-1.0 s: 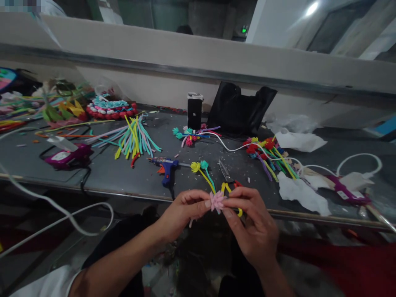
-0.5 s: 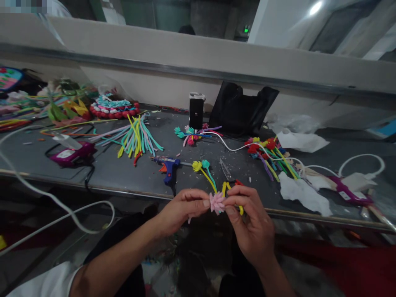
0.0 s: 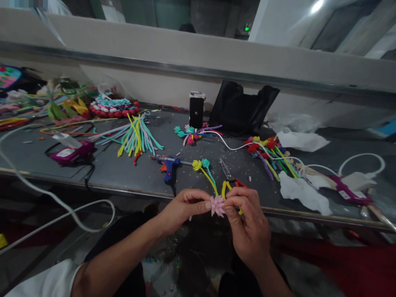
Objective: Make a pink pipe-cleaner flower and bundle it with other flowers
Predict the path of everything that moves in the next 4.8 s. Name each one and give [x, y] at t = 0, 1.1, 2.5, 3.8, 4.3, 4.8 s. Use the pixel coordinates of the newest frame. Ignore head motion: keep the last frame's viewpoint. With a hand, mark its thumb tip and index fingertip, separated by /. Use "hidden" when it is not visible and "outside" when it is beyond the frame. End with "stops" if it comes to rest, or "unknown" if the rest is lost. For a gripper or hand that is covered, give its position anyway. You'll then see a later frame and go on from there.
left hand: [214, 205]/[217, 207] [211, 202]/[215, 204] [212, 205]/[216, 207] [210, 207]/[213, 204] [211, 204]/[214, 205] [209, 208]/[210, 214]
right hand: [231, 206]/[225, 210] [229, 209]/[224, 209] [227, 212]/[223, 211] stops

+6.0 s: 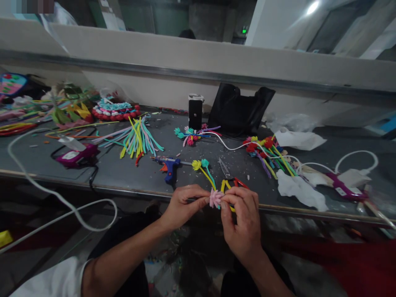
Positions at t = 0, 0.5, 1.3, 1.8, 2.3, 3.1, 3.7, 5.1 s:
right hand: [226, 203]/[221, 201] [226, 202]/[222, 201] [225, 203]/[222, 201] [227, 204]/[222, 203] [225, 203]/[223, 203] [234, 200]/[231, 196] [220, 200]/[221, 197] [224, 201]/[222, 200]

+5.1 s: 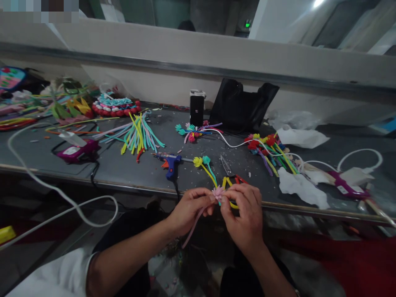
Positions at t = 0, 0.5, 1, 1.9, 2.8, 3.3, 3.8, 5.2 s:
right hand: [226, 197]/[224, 197] [228, 197]/[227, 198] [228, 197]/[226, 198] [234, 197]/[230, 194] [227, 197]/[223, 196] [232, 197]/[227, 195] [227, 198]/[224, 197] [225, 200]/[223, 195]

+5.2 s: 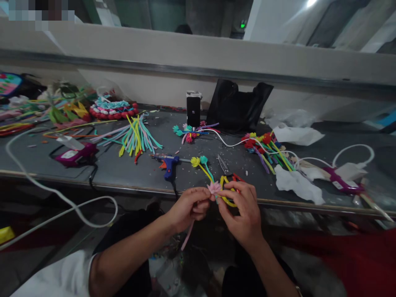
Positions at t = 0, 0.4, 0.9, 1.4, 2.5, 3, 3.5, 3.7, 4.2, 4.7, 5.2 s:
left hand: [210, 194]/[212, 201] [211, 193]/[215, 201] [210, 195]/[213, 206] [212, 193]/[213, 200] [216, 196]/[218, 203] [214, 193]/[215, 203] [213, 193]/[216, 204] [216, 196]/[216, 206] [213, 191]/[216, 204] [215, 196]/[218, 206] [217, 197]/[220, 205]
right hand: [222, 198]/[219, 194] [224, 197]/[222, 193] [224, 196]/[222, 192] [223, 195]/[220, 191] [224, 197]/[221, 196] [232, 195]/[225, 191] [222, 197]/[221, 192] [221, 196]/[221, 193] [226, 198]/[224, 193] stops

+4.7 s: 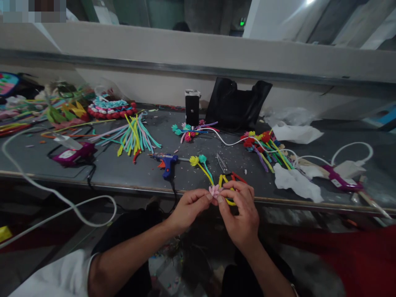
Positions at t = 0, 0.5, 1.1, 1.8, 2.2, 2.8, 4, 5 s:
pink pipe-cleaner flower: [215, 191] [216, 192] [216, 192] [217, 193] [217, 194] [217, 194] [219, 198] [216, 195]
left hand: [213, 195]/[217, 205] [215, 196]/[218, 204] [215, 197]/[219, 203] [216, 199]/[220, 203] [216, 201]/[220, 202] [213, 203]/[216, 205] [213, 205]/[217, 203] [210, 202]/[212, 204]

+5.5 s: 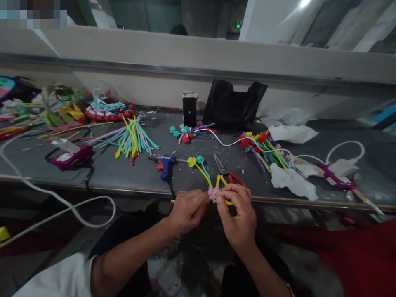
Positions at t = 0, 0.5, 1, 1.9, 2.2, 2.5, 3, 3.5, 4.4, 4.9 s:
pink pipe-cleaner flower: [213, 194] [205, 184] [210, 189] [214, 196] [215, 196] [212, 192] [209, 190] [212, 190] stops
left hand: [208, 202]/[210, 205] [202, 186]/[204, 196] [207, 193]/[208, 204] [212, 202]/[218, 206] [213, 204]/[218, 207] [209, 195]/[212, 206] [206, 195]/[205, 205] [211, 193]/[208, 199] stops

